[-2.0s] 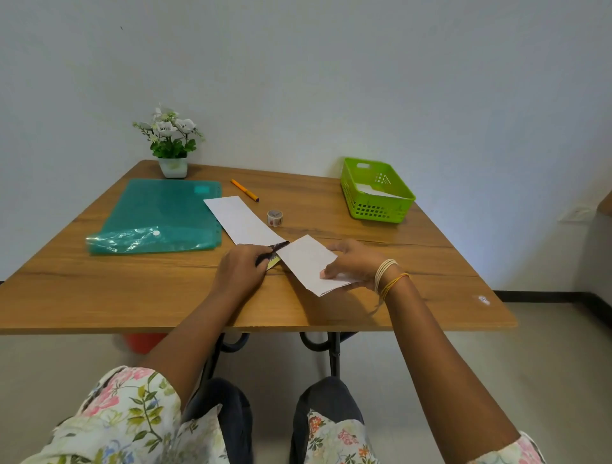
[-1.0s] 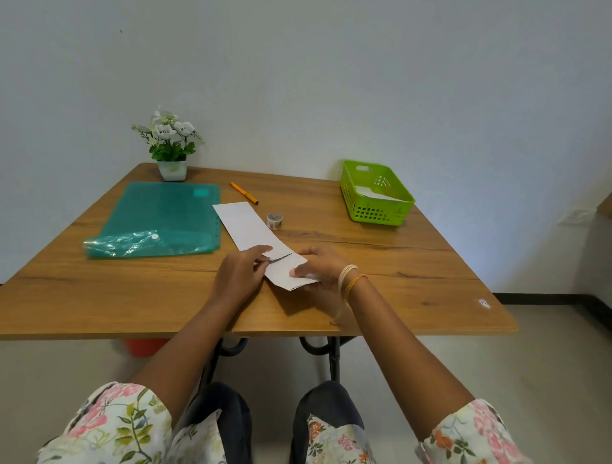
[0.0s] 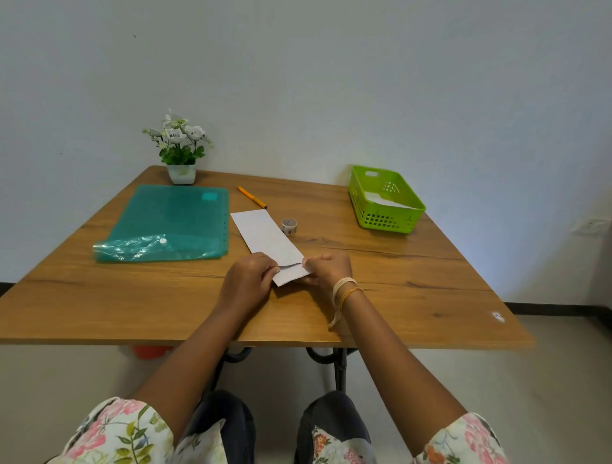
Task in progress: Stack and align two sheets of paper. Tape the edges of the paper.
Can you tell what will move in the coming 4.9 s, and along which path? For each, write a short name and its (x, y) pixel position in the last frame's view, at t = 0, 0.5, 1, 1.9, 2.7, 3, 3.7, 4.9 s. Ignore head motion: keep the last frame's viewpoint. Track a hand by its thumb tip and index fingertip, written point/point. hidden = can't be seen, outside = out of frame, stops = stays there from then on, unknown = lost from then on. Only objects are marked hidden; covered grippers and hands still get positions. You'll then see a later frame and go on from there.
small roll of patterned tape: (289, 226) (289, 226) (289, 226) (289, 226) (289, 226) (289, 226) (289, 226) (276, 261)
left hand: (276, 269)/(277, 265) (272, 264)/(273, 262) (273, 266)/(275, 263) (278, 269)/(274, 267) (277, 276)/(284, 261) (271, 278)/(278, 264) (282, 266)/(273, 247) (284, 268)/(279, 253)
right hand: (299, 266)/(303, 265) (292, 272)/(299, 263) (287, 275)/(291, 260) (304, 275)/(302, 268) (293, 279)/(288, 268) (302, 276)/(298, 266) (300, 237)/(299, 235) (283, 258)/(290, 245)

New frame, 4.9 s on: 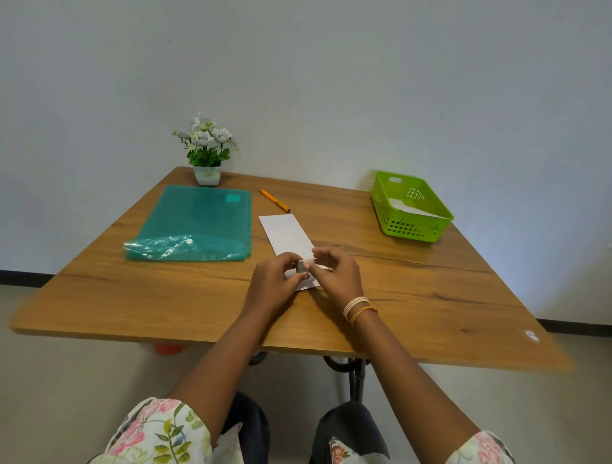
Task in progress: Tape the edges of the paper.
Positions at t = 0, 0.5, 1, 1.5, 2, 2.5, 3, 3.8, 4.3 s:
long white envelope: (292, 249) (292, 249) (292, 249) (292, 249) (292, 249) (292, 249) (292, 249) (295, 247) (279, 229)
small roll of patterned tape: (304, 267) (303, 266) (303, 265) (305, 267) (300, 262) (323, 249) (342, 250) (344, 258) (344, 257)
left hand: (307, 273)/(302, 258) (305, 275)/(299, 260) (305, 275)/(299, 260) (302, 276)/(301, 260) (296, 272)/(295, 256) (324, 254)/(322, 242) (334, 257)/(335, 227) (317, 278)/(315, 275) (248, 236)/(248, 233)
right hand: (307, 263)/(313, 250) (310, 263)/(311, 256) (312, 264)/(312, 263) (319, 263)/(321, 262) (330, 258)/(331, 263) (346, 266)/(347, 264) (351, 260)/(353, 260) (353, 266)/(355, 265) (356, 264)/(356, 264)

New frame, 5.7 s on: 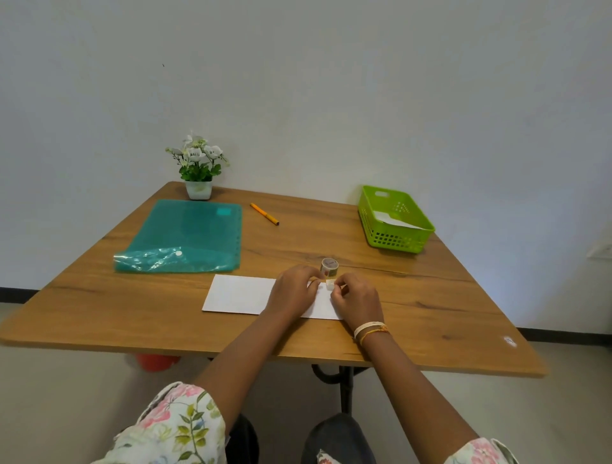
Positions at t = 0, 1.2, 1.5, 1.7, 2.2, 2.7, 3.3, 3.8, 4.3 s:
left hand: (319, 278)/(322, 273) (313, 272)/(321, 262) (319, 280)/(321, 270) (314, 275)/(320, 275) (323, 289)/(323, 273) stops
right hand: (338, 290)/(337, 289) (334, 285)/(332, 285) (329, 287)/(332, 288) (330, 289)/(334, 285) (336, 283)/(331, 283) (335, 279)/(328, 282) (334, 284)/(324, 281) (332, 288)/(332, 285) (325, 289)/(328, 279)

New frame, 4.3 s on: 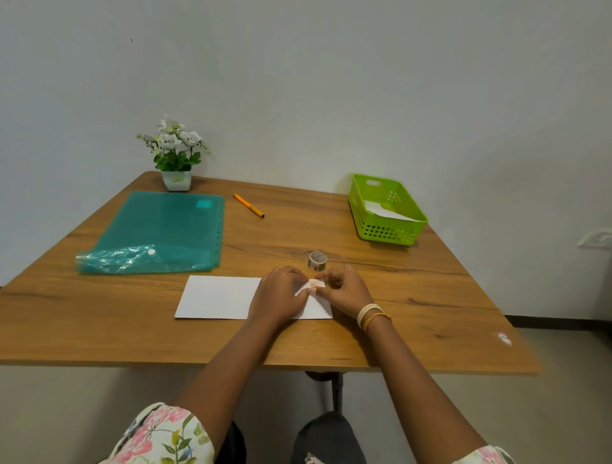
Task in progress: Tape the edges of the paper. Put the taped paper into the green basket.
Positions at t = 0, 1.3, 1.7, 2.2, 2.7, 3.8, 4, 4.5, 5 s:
long white envelope: (251, 298) (254, 308) (267, 314) (313, 245) (381, 191) (391, 214) stops
small roll of patterned tape: (318, 260) (318, 260) hidden hidden hidden (323, 258) (314, 259) (316, 236) (338, 220)
orange pen: (249, 206) (249, 206) (249, 206) (249, 206) (249, 206) (249, 206) (249, 206) (249, 206) (297, 214)
small piece of patterned tape: (315, 286) (308, 286) (309, 260) (282, 196) (365, 153) hidden hidden hidden hidden
left hand: (309, 285)/(307, 274) (289, 317)/(260, 276) (285, 289)/(279, 281) (305, 227)/(301, 235) (383, 225)/(376, 225) (303, 238)/(308, 234) (277, 249)/(284, 245) (275, 225)/(267, 208) (313, 228)/(302, 216)
right hand: (311, 287)/(316, 276) (312, 305)/(326, 277) (324, 287)/(338, 276) (333, 267)/(332, 270) (396, 209)/(392, 209) (318, 259)/(324, 245) (309, 268)/(313, 252) (306, 240)/(317, 233) (331, 223)/(342, 222)

